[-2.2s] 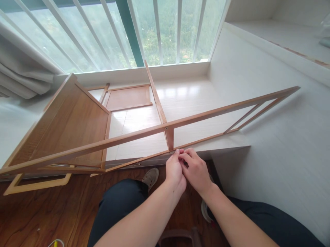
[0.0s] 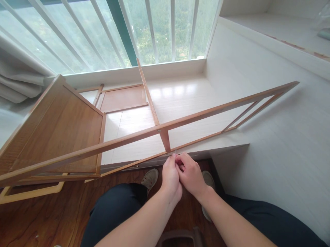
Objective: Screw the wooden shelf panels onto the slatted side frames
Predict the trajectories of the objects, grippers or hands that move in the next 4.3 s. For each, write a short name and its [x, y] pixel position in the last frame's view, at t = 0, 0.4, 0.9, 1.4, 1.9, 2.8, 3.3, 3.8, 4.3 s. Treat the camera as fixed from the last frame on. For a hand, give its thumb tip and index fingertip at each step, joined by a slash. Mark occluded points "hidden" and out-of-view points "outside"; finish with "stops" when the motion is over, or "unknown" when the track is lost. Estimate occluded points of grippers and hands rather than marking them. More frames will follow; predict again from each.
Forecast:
small metal screw: [176, 152] [173, 158] [175, 151] [173, 154] [168, 159] stops
left hand: [177, 152]/[178, 159] [174, 162]/[176, 159] [175, 156]/[178, 155] [173, 158]/[177, 157] [172, 160]/[173, 163] [173, 160]/[174, 165] [172, 161]/[173, 164] [171, 157]/[174, 160] [171, 156]/[170, 164]
right hand: [177, 163]/[176, 165] [174, 165]/[175, 169] [175, 162]/[175, 165] [175, 166]/[172, 168] [175, 166]/[172, 169] [174, 168]/[170, 171] [172, 168]/[171, 170] [171, 166]/[171, 170] [171, 166]/[172, 169]

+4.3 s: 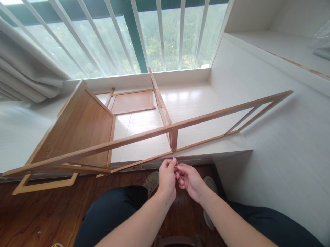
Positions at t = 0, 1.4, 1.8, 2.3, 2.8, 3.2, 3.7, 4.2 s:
small metal screw: [174, 158] [176, 161] [178, 163] [179, 164] [176, 161] stops

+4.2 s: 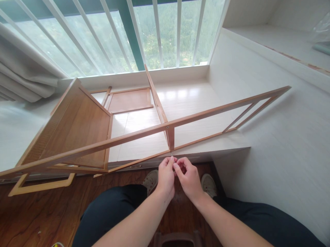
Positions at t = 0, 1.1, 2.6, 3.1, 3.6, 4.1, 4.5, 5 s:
right hand: [175, 165]/[176, 167] [177, 161]/[176, 168] [175, 163]/[176, 166] [177, 161]/[176, 165] stops

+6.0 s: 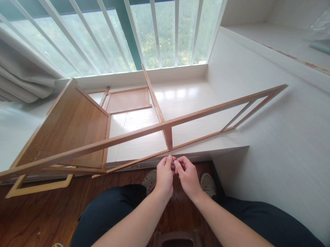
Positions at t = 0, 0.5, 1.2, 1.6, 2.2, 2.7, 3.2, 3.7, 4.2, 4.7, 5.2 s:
small metal screw: [171, 156] [171, 159] [172, 159] [170, 155] [171, 157] [174, 158] [176, 157] [177, 159] [177, 160] [177, 160] [180, 155]
left hand: [174, 154]/[175, 160] [173, 153]/[175, 160] [175, 154]/[175, 163] [173, 155]/[173, 161] [175, 155]/[175, 161] [176, 158]/[176, 164] [177, 160]/[177, 165] [178, 161]/[178, 166] [178, 162]/[178, 167] [178, 160]/[178, 167] [181, 155]/[182, 156]

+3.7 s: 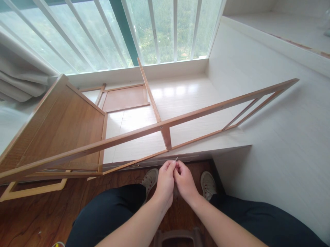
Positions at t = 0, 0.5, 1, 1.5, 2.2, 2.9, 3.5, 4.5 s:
small metal screw: [176, 160] [177, 160] [177, 161] [179, 156] [171, 154] [169, 155] [169, 157] [170, 158]
left hand: [178, 162]/[178, 167] [178, 163]/[178, 168] [177, 161]/[177, 168] [180, 156]/[182, 157] [176, 159]/[175, 161] [175, 159]/[174, 163] stops
right hand: [172, 166]/[172, 171] [173, 166]/[172, 172] [172, 165]/[171, 170] [177, 162]/[174, 164] [175, 162]/[174, 167] [174, 164]/[175, 170] [173, 164]/[174, 170] [175, 162]/[174, 167]

